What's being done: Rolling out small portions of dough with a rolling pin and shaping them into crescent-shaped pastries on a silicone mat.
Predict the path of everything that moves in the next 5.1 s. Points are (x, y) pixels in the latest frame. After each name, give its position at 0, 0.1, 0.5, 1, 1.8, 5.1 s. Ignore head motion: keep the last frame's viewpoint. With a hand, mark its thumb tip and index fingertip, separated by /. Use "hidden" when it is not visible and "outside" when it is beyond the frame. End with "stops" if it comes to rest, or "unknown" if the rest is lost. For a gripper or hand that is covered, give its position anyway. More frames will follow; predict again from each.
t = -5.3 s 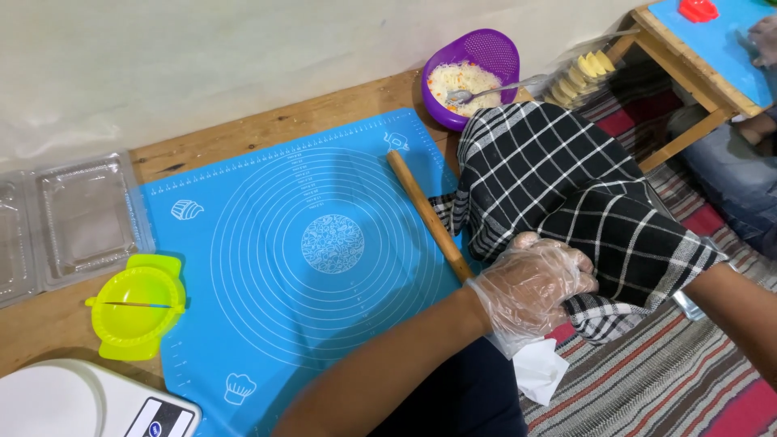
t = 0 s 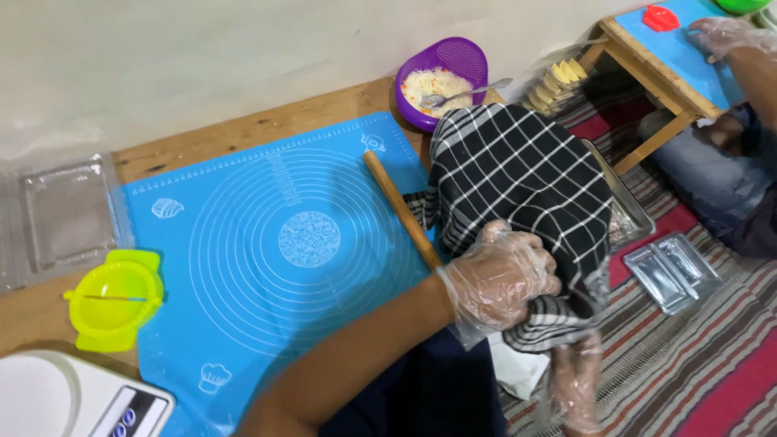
black and white checkered cloth: (520, 206) (519, 206) (531, 223) (405, 284) stops
yellow dough portion: hidden (556, 358) (539, 381) (483, 392) outside outside
left hand: (521, 310)/(548, 295) (514, 314)/(533, 298) (509, 322)/(509, 327) outside (283, 379)/(265, 372) (310, 430)/(312, 418)

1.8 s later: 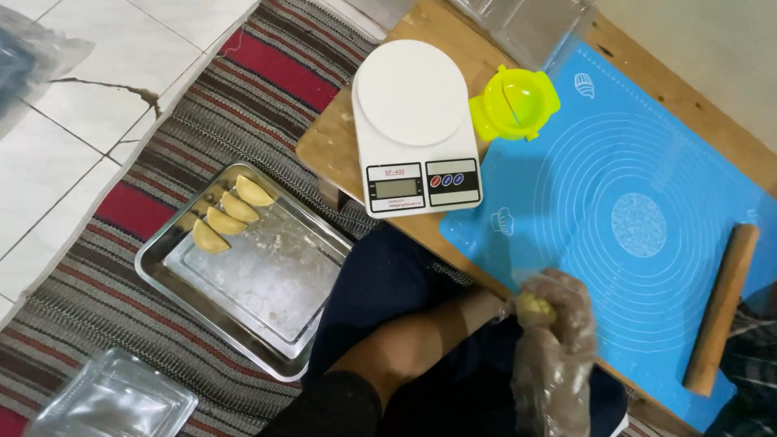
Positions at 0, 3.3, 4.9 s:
yellow dough portion: (534, 308) (369, 97) hidden
left hand: (515, 292)/(505, 273) (462, 328)/(474, 325) (441, 304)/(429, 259)
right hand: (525, 314)/(539, 289) (489, 306)/(498, 296) unknown

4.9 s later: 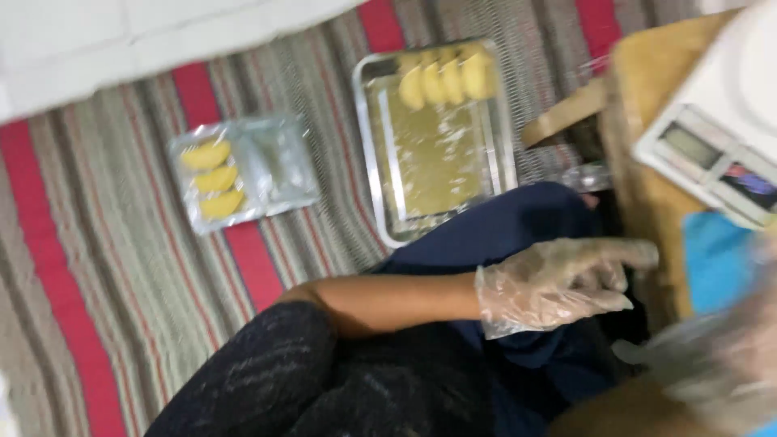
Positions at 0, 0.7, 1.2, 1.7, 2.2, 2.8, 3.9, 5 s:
yellow dough portion: hidden (750, 420) (755, 405) (730, 413) (724, 410) (723, 362) outside outside
left hand: (615, 314)/(642, 265) (720, 393)/(734, 384) (744, 429)/(747, 410) (709, 390)/(725, 374) outside/(730, 411) (732, 374)/(758, 352) outside (648, 360)/(674, 370)

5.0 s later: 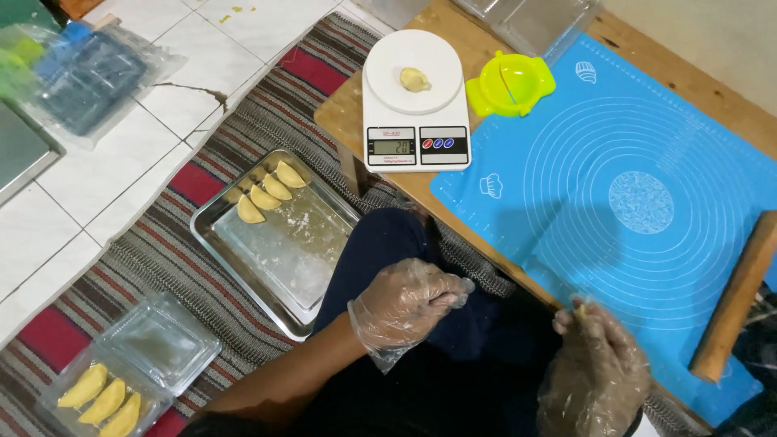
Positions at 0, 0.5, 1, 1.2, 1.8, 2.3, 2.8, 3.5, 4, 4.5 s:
yellow dough portion: (414, 80) (414, 80) (414, 80) (414, 80) (414, 80) (414, 80) (414, 80) (414, 80) (414, 80) (403, 109)
small yellow dough scrap: (580, 312) (578, 425) hidden hidden hidden hidden hidden hidden hidden hidden
left hand: (458, 296)/(468, 291) (634, 427)/(627, 383) outside outside outside outside outside outside outside (425, 119)/(424, 88)
right hand: (598, 323)/(594, 309) (566, 426)/(576, 411) outside outside outside outside outside (391, 287)/(387, 281) (386, 324)/(378, 311) (543, 320)/(550, 307)

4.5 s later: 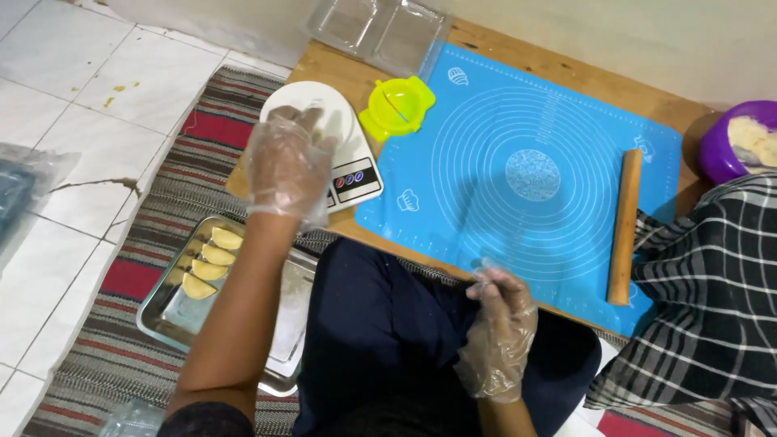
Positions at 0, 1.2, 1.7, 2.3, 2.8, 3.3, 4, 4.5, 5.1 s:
yellow dough portion: (311, 134) (529, 227) (527, 229) (523, 230) (515, 237) (519, 239) (515, 228) stops
left hand: (331, 141)/(321, 112) (555, 224)/(544, 205) (545, 214)/(536, 208) (539, 225)/(536, 206) (530, 218)/(528, 206) (538, 227)/(534, 212) (530, 219)/(528, 201) (521, 222)/(515, 213) (537, 223)/(533, 206)
right hand: (487, 286)/(489, 273) (532, 227)/(549, 213) (525, 229)/(545, 211) (533, 221)/(542, 215) (531, 225)/(536, 217) (536, 223)/(539, 221) (543, 221)/(551, 212) (521, 225)/(542, 219) (530, 223)/(539, 218)

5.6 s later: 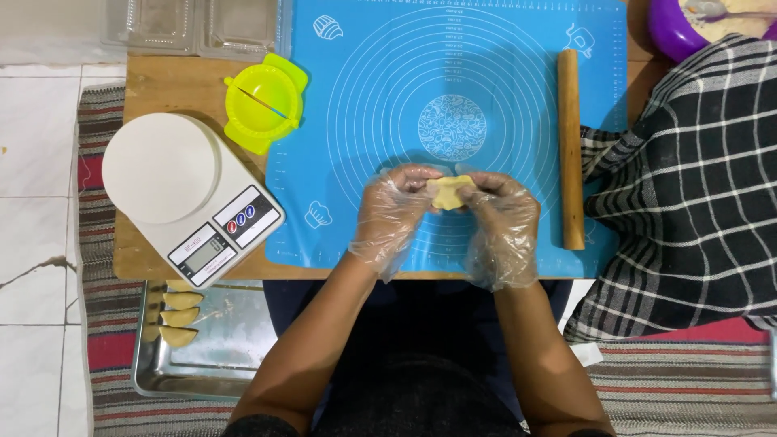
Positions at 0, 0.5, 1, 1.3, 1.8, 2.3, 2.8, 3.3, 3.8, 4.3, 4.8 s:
left hand: (439, 187)/(442, 169) (439, 185)/(431, 177) (436, 180)/(430, 178) (433, 179)/(431, 174) (440, 185)/(434, 179) (451, 188)/(437, 174) (451, 193)/(443, 180) (453, 198)/(451, 183) (440, 189)/(435, 176) stops
right hand: (458, 191)/(469, 180) (452, 192)/(473, 168) (443, 196)/(461, 172) (461, 186)/(478, 171) (462, 188)/(476, 176) (439, 198)/(469, 168) (452, 194)/(466, 177) (462, 186)/(472, 179) (460, 194)/(476, 176) (464, 191)/(479, 173) (459, 188)/(482, 166)

